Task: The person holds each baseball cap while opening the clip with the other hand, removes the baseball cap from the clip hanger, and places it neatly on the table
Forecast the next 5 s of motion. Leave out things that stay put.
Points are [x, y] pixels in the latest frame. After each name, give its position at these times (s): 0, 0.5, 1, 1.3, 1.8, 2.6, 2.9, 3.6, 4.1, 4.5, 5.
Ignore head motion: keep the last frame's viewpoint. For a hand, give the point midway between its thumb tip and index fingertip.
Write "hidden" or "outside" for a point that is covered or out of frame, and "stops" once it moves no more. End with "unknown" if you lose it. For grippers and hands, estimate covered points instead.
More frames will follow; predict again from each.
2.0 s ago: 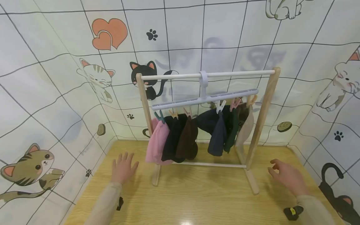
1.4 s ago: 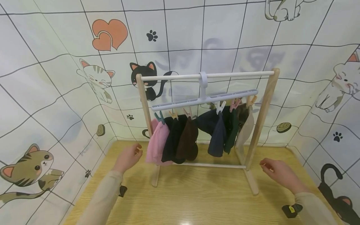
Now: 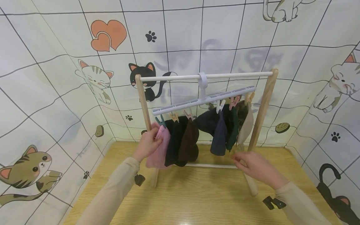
pink baseball cap: [159, 149] [160, 151] [160, 153] [161, 155] [161, 158] [166, 165] [166, 167] [166, 169] [163, 169] [161, 185] [159, 184]
left hand: [163, 138] [166, 139] [166, 141] [166, 144] [168, 147] [172, 150] [171, 152] [172, 154] [166, 160] [161, 170] [160, 171]
right hand: [234, 161] [210, 149] [191, 136] [180, 133] [171, 127] [166, 128] [165, 128] [169, 131] [167, 130] [165, 130] [164, 121]

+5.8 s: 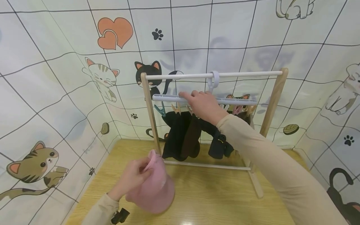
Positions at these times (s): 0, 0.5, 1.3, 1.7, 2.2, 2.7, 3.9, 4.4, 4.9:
pink baseball cap: [154, 186] [152, 183] [169, 189] [170, 192] stops
black baseball cap: [175, 136] [175, 136] [175, 136] [175, 136] [175, 136] [175, 136] [175, 136] [186, 144] [187, 148]
left hand: [155, 171] [152, 168] [156, 173] [149, 179] [145, 179] [138, 161] [163, 145] [177, 145] [185, 140]
right hand: [187, 99] [186, 100] [188, 100] [189, 101] [190, 103] [190, 104] [190, 108] stops

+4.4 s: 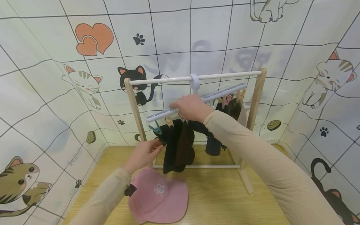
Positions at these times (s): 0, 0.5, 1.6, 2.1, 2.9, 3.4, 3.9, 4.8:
black baseball cap: [170, 147] [172, 151] [173, 152] [170, 152] [169, 155] [171, 168] [171, 178] [171, 193]
lavender clip hanger: [197, 102] [197, 102] [193, 101] [189, 103] stops
left hand: [165, 148] [173, 143] [172, 145] [170, 143] [169, 145] [172, 150] [168, 157] [160, 180]
right hand: [177, 111] [177, 111] [173, 114] [165, 120] [166, 118] [166, 117] [166, 120] [164, 122]

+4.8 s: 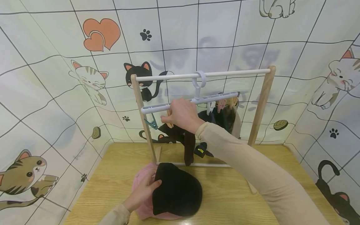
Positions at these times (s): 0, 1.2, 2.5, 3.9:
lavender clip hanger: [195, 101] [193, 101] [192, 100] [203, 102]
left hand: [164, 177] [152, 188] [145, 190] [167, 151]
right hand: [170, 119] [170, 115] [204, 104] [217, 103]

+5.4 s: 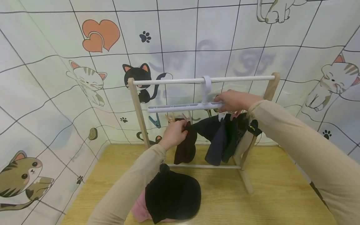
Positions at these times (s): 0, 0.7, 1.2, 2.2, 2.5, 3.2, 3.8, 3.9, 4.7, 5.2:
brown baseball cap: [186, 142] [185, 139] [186, 141] [184, 147] [188, 155] [184, 171] [186, 188] [187, 189] [183, 193] [181, 193]
lavender clip hanger: [204, 106] [203, 103] [201, 102] [199, 103] [199, 102] [199, 102] [196, 102] stops
left hand: [189, 130] [189, 126] [189, 129] [188, 133] [190, 139] [186, 155] [182, 171] [179, 175] [164, 185] [164, 183]
right hand: [218, 109] [203, 111] [189, 113] [186, 111] [189, 110] [187, 113] [186, 114] [186, 114] [214, 111] [221, 110]

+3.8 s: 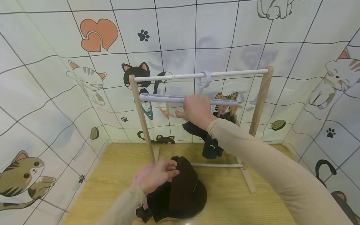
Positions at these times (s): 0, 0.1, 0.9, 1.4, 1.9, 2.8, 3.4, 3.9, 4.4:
brown baseball cap: [185, 188] [187, 189] [182, 193] [181, 193] [179, 192] stops
left hand: [182, 170] [178, 174] [164, 184] [164, 182] [160, 180] [171, 186] [170, 180] [174, 164] [185, 151]
right hand: [185, 113] [185, 114] [214, 110] [222, 109] [233, 111] [244, 108] [246, 103] [243, 101] [241, 102]

